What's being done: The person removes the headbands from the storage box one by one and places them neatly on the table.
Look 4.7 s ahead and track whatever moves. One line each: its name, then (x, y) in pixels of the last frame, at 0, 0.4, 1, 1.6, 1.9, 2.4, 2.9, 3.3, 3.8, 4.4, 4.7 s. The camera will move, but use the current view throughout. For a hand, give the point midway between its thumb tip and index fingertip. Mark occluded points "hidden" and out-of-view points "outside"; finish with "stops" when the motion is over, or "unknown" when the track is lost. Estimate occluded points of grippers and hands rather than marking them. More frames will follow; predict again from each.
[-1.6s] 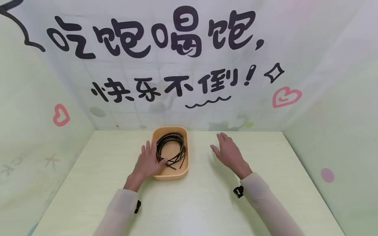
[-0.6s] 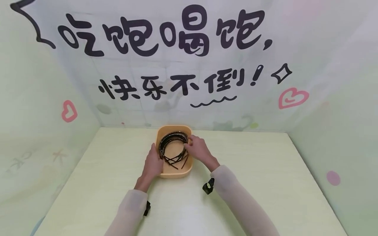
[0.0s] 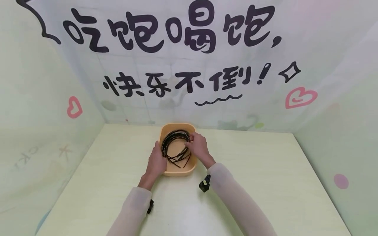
black toothed headband: hidden (175, 142) (176, 141) (176, 141) (177, 141) (185, 140) (198, 142) (207, 143) (211, 145) (209, 148) (209, 148)
right hand: (182, 140) (181, 139) (183, 138) (185, 138) (186, 137) (196, 138) (207, 141) (216, 142) stops

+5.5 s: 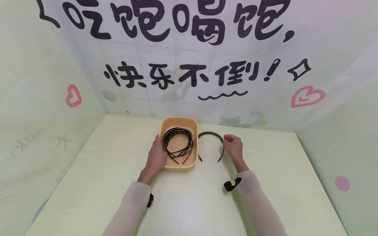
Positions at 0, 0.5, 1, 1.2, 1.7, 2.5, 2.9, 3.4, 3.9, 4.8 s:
black toothed headband: hidden hidden hidden hidden (176, 141) (180, 139) (202, 139) (232, 144) (240, 147) (238, 147)
right hand: (218, 138) (197, 135) (181, 137) (179, 138) (180, 137) (188, 136) (210, 137) (239, 145) (247, 147) (246, 147)

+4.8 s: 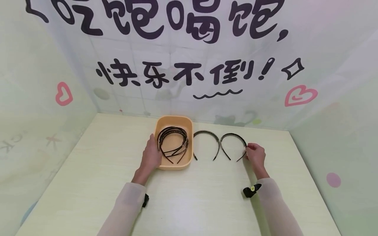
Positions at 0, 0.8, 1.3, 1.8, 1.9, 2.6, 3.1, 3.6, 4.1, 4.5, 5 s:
black toothed headband: hidden hidden hidden hidden hidden (173, 141) (173, 140) (174, 139) (178, 137) (184, 137) (198, 140)
right hand: (241, 146) (196, 139) (179, 139) (175, 138) (175, 138) (177, 137) (177, 135) (178, 135) (184, 133) (192, 132) (206, 133)

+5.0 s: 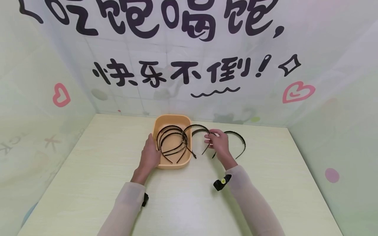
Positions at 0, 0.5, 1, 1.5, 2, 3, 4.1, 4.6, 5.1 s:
black toothed headband: (197, 139) (205, 137) (218, 137) (229, 138) (240, 139) (259, 146) stops
right hand: (204, 132) (213, 132) (225, 133) (236, 135) (247, 136) (265, 143) (265, 143) stops

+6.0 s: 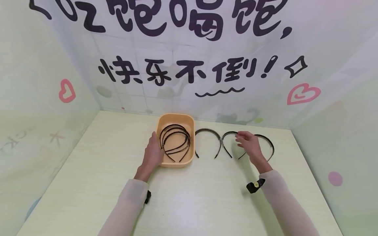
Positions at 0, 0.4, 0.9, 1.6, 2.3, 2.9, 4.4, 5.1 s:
right hand: (232, 135) (215, 135) (195, 135) (182, 136) (172, 137) (172, 138) (175, 138) (181, 137)

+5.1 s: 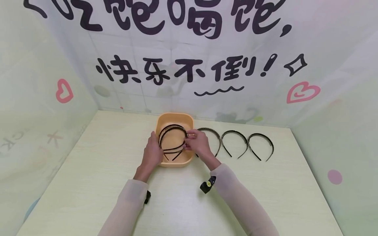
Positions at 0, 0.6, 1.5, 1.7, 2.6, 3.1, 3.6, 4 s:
black toothed headband: (174, 143) (182, 145) (199, 157) (202, 160) (209, 166) (207, 172) stops
right hand: (180, 136) (190, 141) (207, 154) (210, 157) (217, 162) (214, 167) stops

